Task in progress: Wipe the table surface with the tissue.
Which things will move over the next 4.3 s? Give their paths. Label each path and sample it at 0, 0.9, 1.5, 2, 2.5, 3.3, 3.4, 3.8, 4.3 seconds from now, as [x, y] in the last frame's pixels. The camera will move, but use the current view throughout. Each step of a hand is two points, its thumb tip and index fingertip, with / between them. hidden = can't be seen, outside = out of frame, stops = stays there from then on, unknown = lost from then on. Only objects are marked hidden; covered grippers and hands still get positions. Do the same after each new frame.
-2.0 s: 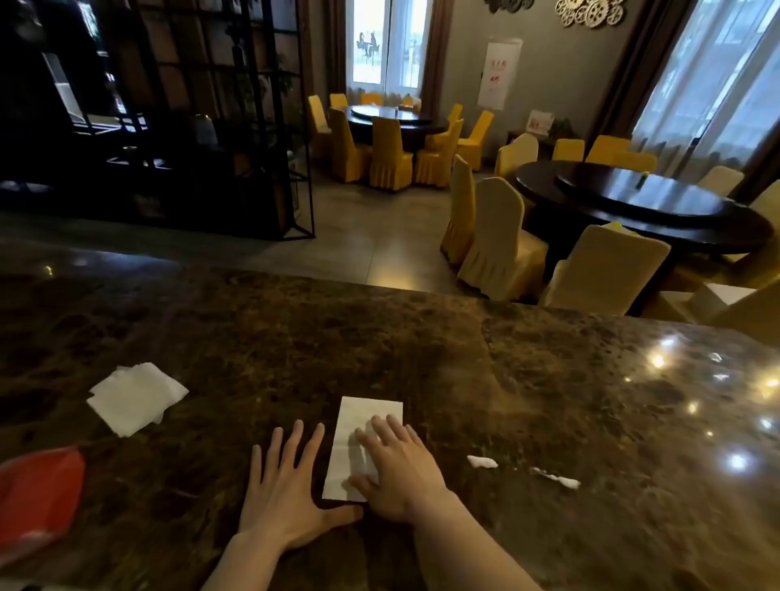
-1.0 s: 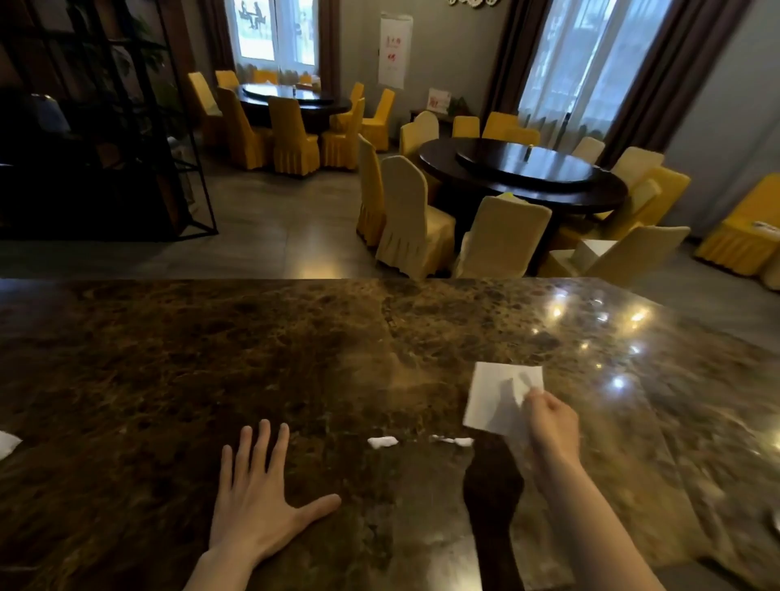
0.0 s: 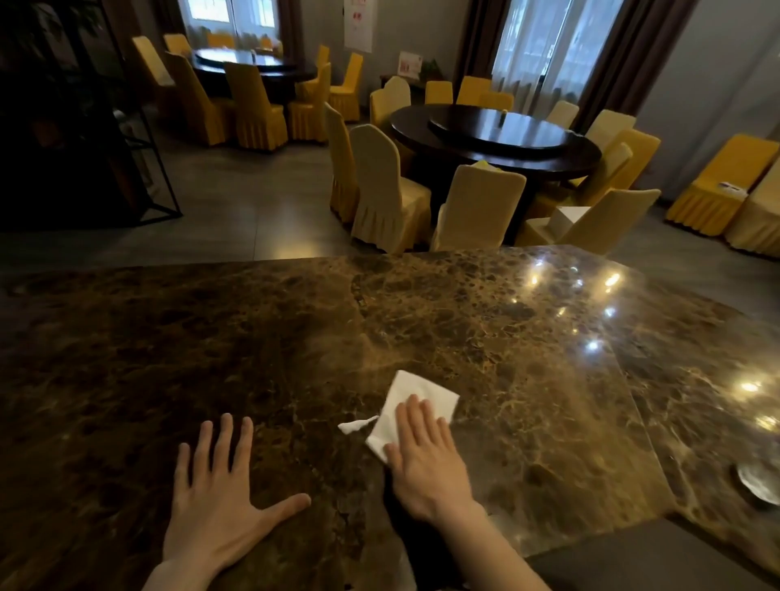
white paper tissue: [412, 417] [457, 408] [452, 405] [455, 404] [445, 405] [472, 396] [459, 387] [462, 404] [451, 427]
right hand: [389, 438]/[405, 398] [442, 427]/[444, 397] [428, 425]/[443, 392] [431, 424]/[446, 390] [423, 422]/[436, 389] [485, 393]/[474, 383] [466, 419]/[453, 400] [475, 451]/[449, 417] [462, 455]/[442, 445]

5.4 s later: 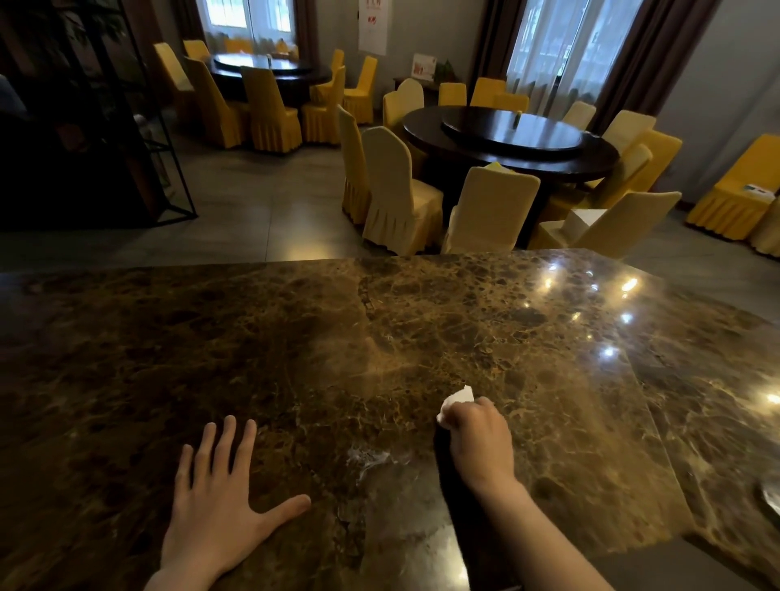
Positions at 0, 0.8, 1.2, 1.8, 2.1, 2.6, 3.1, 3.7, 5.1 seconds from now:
white paper tissue: [456, 405] [466, 428] [481, 445] [464, 421] [476, 415] [415, 392] [374, 462] [368, 423] [440, 416]
right hand: [446, 421]/[442, 424] [464, 458]/[455, 452] [477, 484]/[471, 473] [462, 448]/[446, 444] [483, 438]/[464, 429] [410, 410]/[397, 411] [377, 487]/[369, 484] [366, 443]/[354, 443] [432, 446]/[420, 439]

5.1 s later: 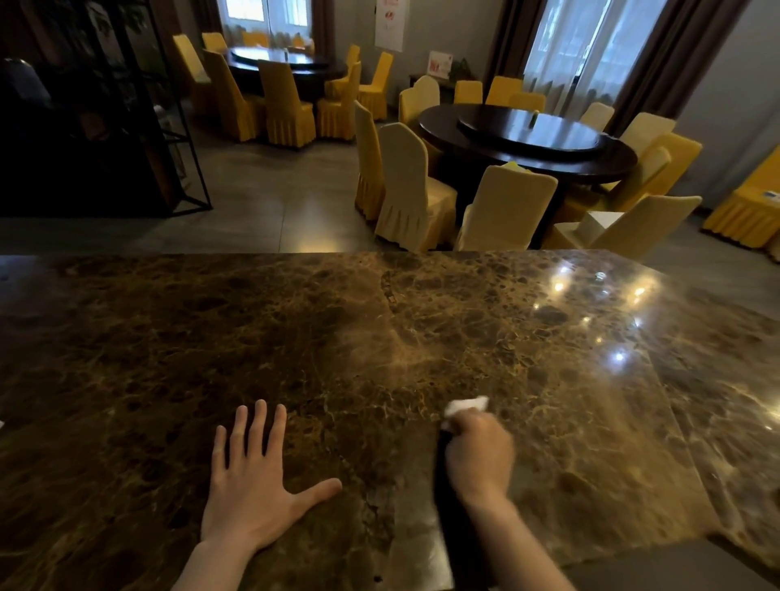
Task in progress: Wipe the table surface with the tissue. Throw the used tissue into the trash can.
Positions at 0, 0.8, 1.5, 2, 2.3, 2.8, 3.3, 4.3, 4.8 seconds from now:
white paper tissue: [466, 408] [454, 397] [449, 399] [455, 413] [439, 438] [400, 461] [385, 438] [468, 491] outside
left hand: [338, 478]/[275, 400] [339, 480]/[277, 401] [339, 476]/[275, 400] [340, 478]/[275, 400] [339, 475]/[276, 397] [336, 478]/[275, 399] [335, 478]/[274, 401] [338, 481]/[279, 400] [352, 497]/[299, 425]
right hand: [458, 437]/[446, 429] [450, 420]/[444, 419] [446, 411]/[436, 392] [447, 431]/[439, 435] [434, 459]/[435, 469] [407, 497]/[389, 485] [391, 465]/[372, 455] [471, 526]/[469, 473] outside

